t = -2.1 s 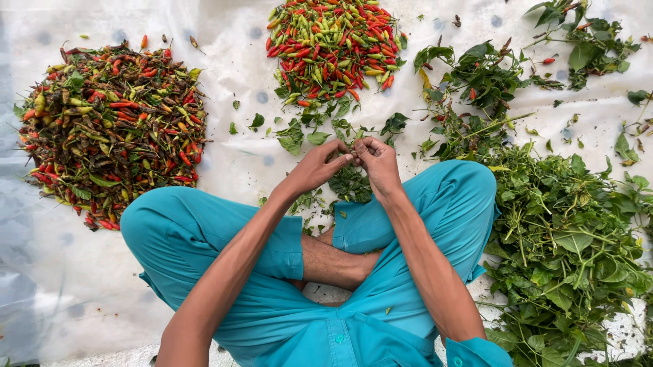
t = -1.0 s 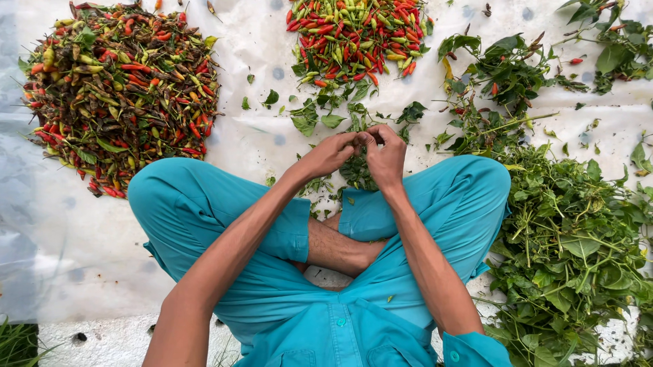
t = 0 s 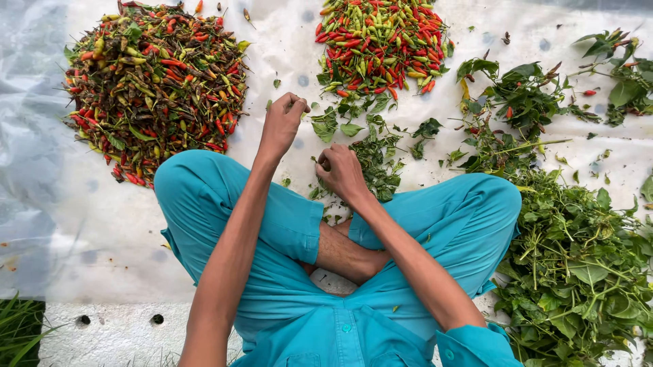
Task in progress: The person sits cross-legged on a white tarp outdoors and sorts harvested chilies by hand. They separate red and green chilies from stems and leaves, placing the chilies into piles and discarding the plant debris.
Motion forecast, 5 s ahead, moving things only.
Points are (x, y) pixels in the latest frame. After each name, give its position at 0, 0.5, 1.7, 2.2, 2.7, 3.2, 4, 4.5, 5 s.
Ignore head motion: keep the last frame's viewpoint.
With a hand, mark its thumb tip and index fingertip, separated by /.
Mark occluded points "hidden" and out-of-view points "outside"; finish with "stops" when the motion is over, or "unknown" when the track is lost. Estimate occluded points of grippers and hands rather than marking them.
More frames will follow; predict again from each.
small heap of green leaf scraps: (373, 168) (348, 170) (365, 159) (372, 164) stops
small green chili with stem: hidden hidden hidden hidden (410, 129) (393, 124) (378, 123) (378, 117) (373, 112)
left hand: (306, 104)/(309, 111) (342, 132)/(341, 134) (328, 158)/(322, 165) (324, 121)/(327, 132) (379, 120)/(386, 116) (387, 118)/(390, 104) (365, 115)/(373, 125) (357, 118)/(373, 120) (372, 119)/(378, 127)
right hand: (316, 166)/(322, 165) (333, 142)/(338, 142) (335, 191)/(337, 182) (353, 153)/(353, 144) (403, 123)/(402, 116) (391, 125)/(394, 120) (379, 123)/(385, 121) (384, 108)/(389, 106) (376, 100)/(379, 97)

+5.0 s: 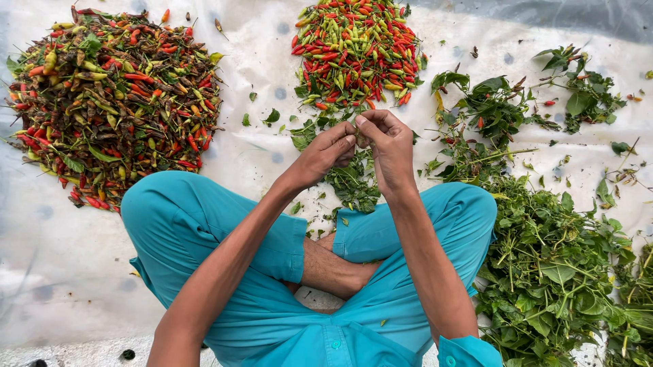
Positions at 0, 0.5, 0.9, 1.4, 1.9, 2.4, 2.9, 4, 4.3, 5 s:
sprig with broad green leaves: (307, 134) (307, 134) (307, 134) (307, 134) (307, 134) (307, 134) (306, 145) (366, 139) (367, 140) hidden
left hand: (354, 137)/(360, 145) (347, 138)/(357, 141) (357, 139)/(361, 147) (358, 146)/(363, 151) (355, 56)/(359, 62) (358, 49)/(359, 38) (280, 100)/(291, 99) (339, 139)/(348, 159) (345, 150)/(350, 168) (342, 168)/(344, 162)
right hand: (357, 118)/(360, 115) (360, 116)/(366, 116) (364, 114)/(371, 114) (364, 123)/(370, 123) (385, 156)/(387, 154) (388, 174)/(380, 160) (305, 133)/(306, 129) (396, 122)/(390, 138) (395, 123)/(392, 143) (554, 207)/(561, 220)

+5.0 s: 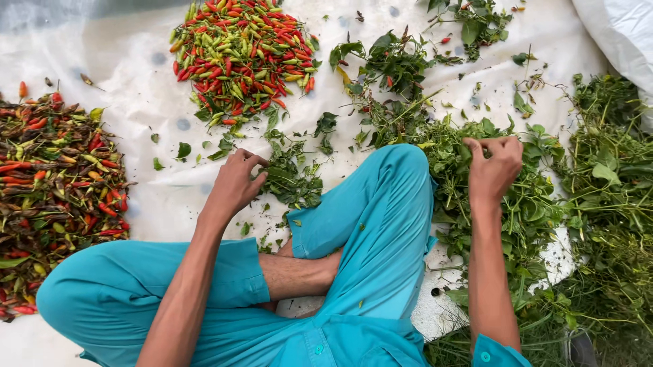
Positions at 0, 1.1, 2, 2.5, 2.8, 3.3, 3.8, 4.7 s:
small heap of green leaf scraps: (292, 178) (292, 178) (292, 178) (292, 178) (292, 178) (278, 186) stops
left hand: (265, 175)/(267, 168) (246, 161)/(249, 158) (250, 191)/(254, 174) (267, 188)/(264, 184) (267, 187)/(263, 186) (264, 191)/(264, 190) (292, 206)/(290, 209) (285, 191)/(290, 189)
right hand: (469, 137)/(479, 146) (276, 183)/(278, 179) (450, 153)/(453, 143) (331, 161)/(332, 154) (295, 173)/(294, 168) (292, 182)/(286, 178) (298, 175)/(296, 172) (299, 173)/(296, 170)

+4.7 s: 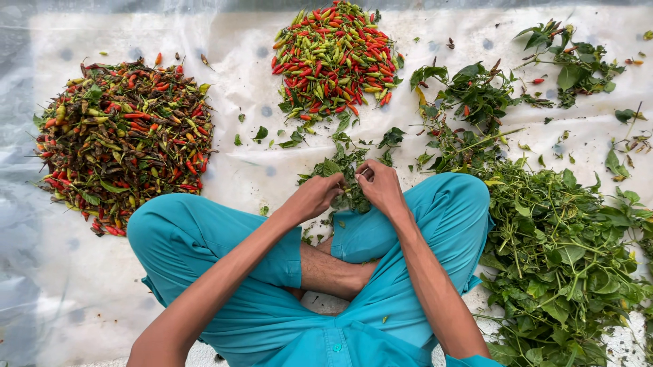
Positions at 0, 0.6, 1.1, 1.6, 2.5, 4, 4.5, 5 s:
small heap of green leaf scraps: (344, 175) (344, 175) (344, 175) (344, 175) (324, 183) (333, 181) (336, 185) (347, 182)
tiny yellow-green chili: hidden (333, 173) (337, 172) (319, 129) hidden hidden hidden hidden
left hand: (341, 192)/(345, 191) (335, 172)/(332, 169) (335, 168)/(334, 165) (322, 133)/(322, 132) (316, 157)/(319, 155) (305, 153)/(308, 150) (307, 157)/(311, 156) (317, 167)/(317, 162)
right hand: (357, 178)/(356, 175) (335, 180)/(337, 173) (340, 177)/(339, 176) (341, 187)/(341, 190) (347, 190)/(348, 177) (352, 168)/(347, 161) (351, 205)/(347, 173) (354, 191)/(365, 162)

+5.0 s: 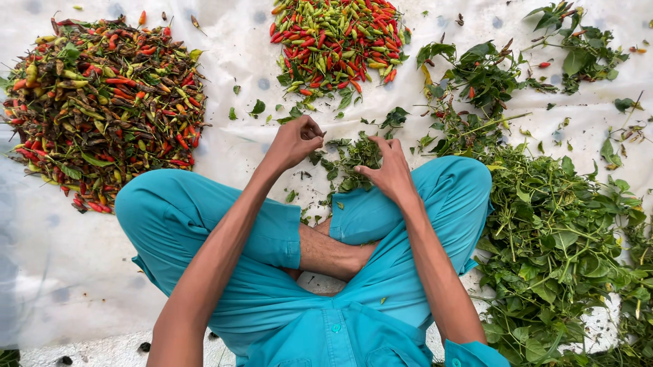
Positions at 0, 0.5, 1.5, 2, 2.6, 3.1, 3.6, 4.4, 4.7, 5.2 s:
small heap of green leaf scraps: (352, 160) (340, 160) (343, 165) (339, 158) (327, 167) (327, 167) (337, 172) stops
dark green leaf cluster: (394, 119) (394, 119) (394, 119) (394, 119) (393, 121) (350, 135) stops
left hand: (321, 143)/(320, 138) (333, 138)/(335, 135) (157, 84)/(149, 74) (300, 145)/(302, 132) (296, 132)/(295, 125) (298, 129)/(297, 124) (331, 170)/(334, 159) (327, 154)/(331, 144) (340, 156)/(341, 149) (346, 150)/(343, 146)
right hand: (358, 169)/(370, 139) (322, 155)/(327, 146) (360, 140)/(357, 132) (359, 164)/(357, 144) (388, 136)/(393, 111) (346, 157)/(360, 127) (367, 152)/(363, 149) (345, 147)/(344, 137) (343, 144)/(343, 138) (345, 147)/(344, 145)

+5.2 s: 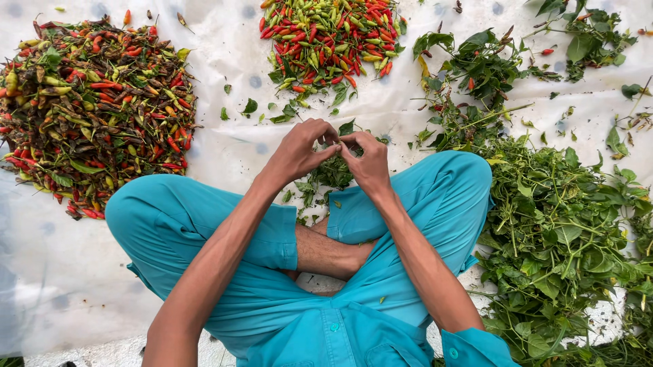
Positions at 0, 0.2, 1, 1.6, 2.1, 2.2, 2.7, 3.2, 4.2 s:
small heap of green leaf scraps: (331, 171) (331, 171) (331, 171) (307, 176) (326, 163) (325, 169) (324, 172) (302, 177) hidden
dark green leaf cluster: (347, 128) (347, 128) (347, 128) (316, 163) (325, 143) (327, 153) (330, 156) (307, 158) hidden
left hand: (340, 147)/(337, 143) (337, 143)/(335, 143) (288, 62)/(294, 68) (289, 126)/(293, 122) (293, 127)/(297, 123) (292, 127)/(296, 123) (301, 126)/(302, 127) (308, 127)/(307, 123) (320, 139)/(320, 134)
right hand: (339, 144)/(338, 142) (338, 142)/(338, 141) (370, 140)/(369, 124) (320, 189)/(309, 185) (339, 165)/(323, 160) (339, 183)/(330, 173) (343, 186)/(326, 165) (312, 196)/(285, 184) (519, 217)/(543, 198)

